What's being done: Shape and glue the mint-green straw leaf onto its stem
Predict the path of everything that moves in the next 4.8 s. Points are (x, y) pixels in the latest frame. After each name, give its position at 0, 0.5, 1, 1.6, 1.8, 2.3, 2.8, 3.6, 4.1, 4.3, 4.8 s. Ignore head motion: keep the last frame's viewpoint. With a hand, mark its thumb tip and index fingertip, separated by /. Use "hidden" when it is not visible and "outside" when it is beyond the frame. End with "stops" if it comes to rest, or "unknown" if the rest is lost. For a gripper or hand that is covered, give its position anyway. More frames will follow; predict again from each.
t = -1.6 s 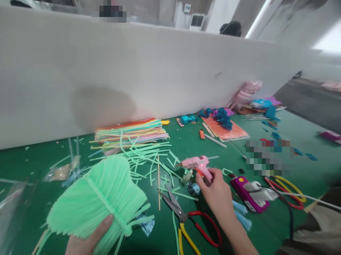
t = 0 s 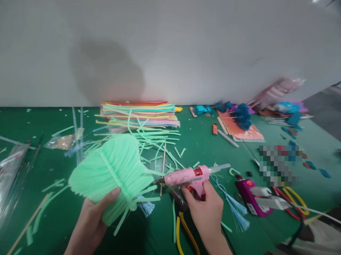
mint-green pipe-cleaner leaf: (112, 174) (112, 174) (113, 174) (112, 174) (111, 174) (113, 180) (112, 181) (109, 176) (109, 176) (107, 176) (110, 179)
pink hot glue gun: (190, 178) (190, 178) (190, 178) (195, 176) (209, 159) stops
left hand: (123, 191)/(116, 180) (123, 190)/(116, 179) (124, 191)/(117, 186) (124, 190)/(118, 178) (123, 190)/(117, 180) (122, 197)/(113, 177) (122, 197)/(114, 177) (124, 197)/(114, 177) (123, 195)/(112, 177) (120, 194)/(110, 175) (119, 195)/(114, 176)
right hand: (186, 185)/(191, 189) (186, 184)/(190, 185) (186, 184)/(190, 184) (190, 181)/(196, 184) (202, 169)/(210, 169) (160, 200)/(153, 203) (154, 211)/(158, 205) (157, 190)/(160, 198) (156, 189)/(158, 199) (161, 189)/(155, 196) (164, 182)/(162, 200)

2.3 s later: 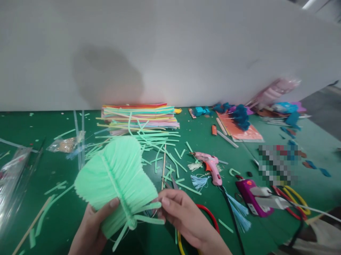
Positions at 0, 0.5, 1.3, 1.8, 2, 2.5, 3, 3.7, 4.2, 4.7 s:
mint-green pipe-cleaner leaf: (115, 181) (114, 182) (111, 177) (111, 178) (109, 178) (112, 181) (116, 183) (103, 181) stops
left hand: (124, 198)/(115, 178) (124, 198)/(116, 178) (126, 198)/(115, 178) (125, 196)/(113, 178) (121, 194)/(112, 177) (121, 196)/(116, 177) (122, 197)/(115, 178) (122, 202)/(108, 178) (123, 210)/(108, 184) (120, 211)/(107, 186)
right hand: (161, 200)/(154, 203) (156, 210)/(160, 205) (158, 190)/(161, 198) (157, 189)/(159, 199) (161, 189)/(157, 197) (165, 183)/(164, 200) (154, 202)/(153, 202) (152, 201)/(152, 189) (148, 203)/(154, 197) (149, 197)/(156, 200)

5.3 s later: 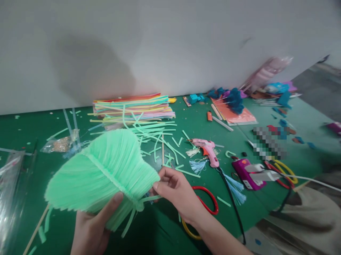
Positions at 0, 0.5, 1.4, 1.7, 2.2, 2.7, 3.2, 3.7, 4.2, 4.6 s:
mint-green pipe-cleaner leaf: (104, 174) (106, 174) (119, 176) (114, 175) (119, 177) (115, 175) (109, 172) (106, 171) (111, 172) (110, 171)
left hand: (128, 195)/(109, 174) (129, 195)/(112, 176) (124, 189)/(115, 173) (124, 187)/(115, 171) (125, 187)/(115, 171) (126, 187)/(116, 170) (125, 187)/(113, 171) (123, 187)/(111, 172) (126, 186)/(114, 170) (125, 188)/(116, 171)
right hand: (150, 183)/(158, 185) (153, 185)/(154, 185) (153, 185)/(154, 184) (160, 184)/(158, 187) (152, 192)/(152, 185) (160, 183)/(156, 184) (153, 173)/(148, 187) (154, 172)/(148, 187) (136, 201)/(140, 199) (135, 193)/(142, 195)

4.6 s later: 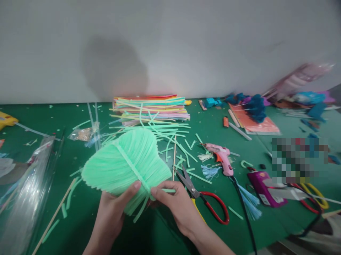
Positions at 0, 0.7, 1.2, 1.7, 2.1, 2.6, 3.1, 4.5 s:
right hand: (151, 187)/(155, 191) (145, 193)/(146, 190) (145, 191)/(145, 185) (145, 192)/(146, 180) (146, 189)/(148, 183) (146, 191)/(147, 184) (143, 191)/(150, 195) (142, 194)/(147, 197)

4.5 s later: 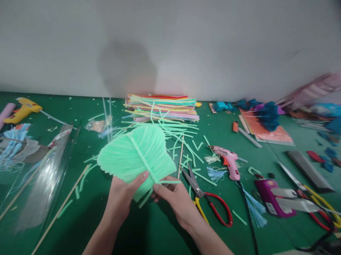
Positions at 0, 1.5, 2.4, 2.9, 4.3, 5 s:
mint-green pipe-cleaner leaf: (138, 156) (135, 156) (121, 169) (124, 179) (121, 176) (125, 175)
left hand: (149, 170)/(139, 157) (115, 171)/(118, 161) (125, 197)/(119, 185) (113, 210)/(106, 211) (135, 191)/(139, 189) (141, 200)/(149, 194)
right hand: (151, 184)/(155, 188) (150, 192)/(144, 192) (165, 182)/(162, 179) (159, 188)/(154, 187) (149, 191)/(149, 188) (169, 185)/(163, 183)

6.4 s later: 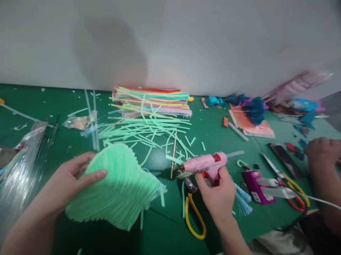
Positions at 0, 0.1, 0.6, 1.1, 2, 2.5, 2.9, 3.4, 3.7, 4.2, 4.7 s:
mint-green pipe-cleaner leaf: (113, 187) (114, 185) (115, 180) (116, 193) (112, 195) (111, 193) stops
pink hot glue gun: (207, 164) (202, 166) (194, 157) (173, 160) (199, 151) (174, 162) (175, 161) (179, 159) (178, 157) stops
left hand: (110, 167)/(104, 163) (110, 166)/(104, 163) (109, 162)/(103, 161) (100, 181)/(100, 172) (145, 187)/(132, 185) (142, 179)/(134, 176) (140, 179)/(135, 174) (138, 180)/(135, 175) (139, 181)/(134, 177) stops
right hand: (198, 171)/(205, 172) (193, 173)/(200, 171) (175, 170)/(183, 171) (160, 185)/(165, 179) (179, 163)/(180, 166) (163, 173)/(166, 171) (164, 171)/(168, 168) (175, 171)/(177, 173) (180, 164)/(185, 168) (179, 162)/(183, 165) (180, 161)/(181, 163)

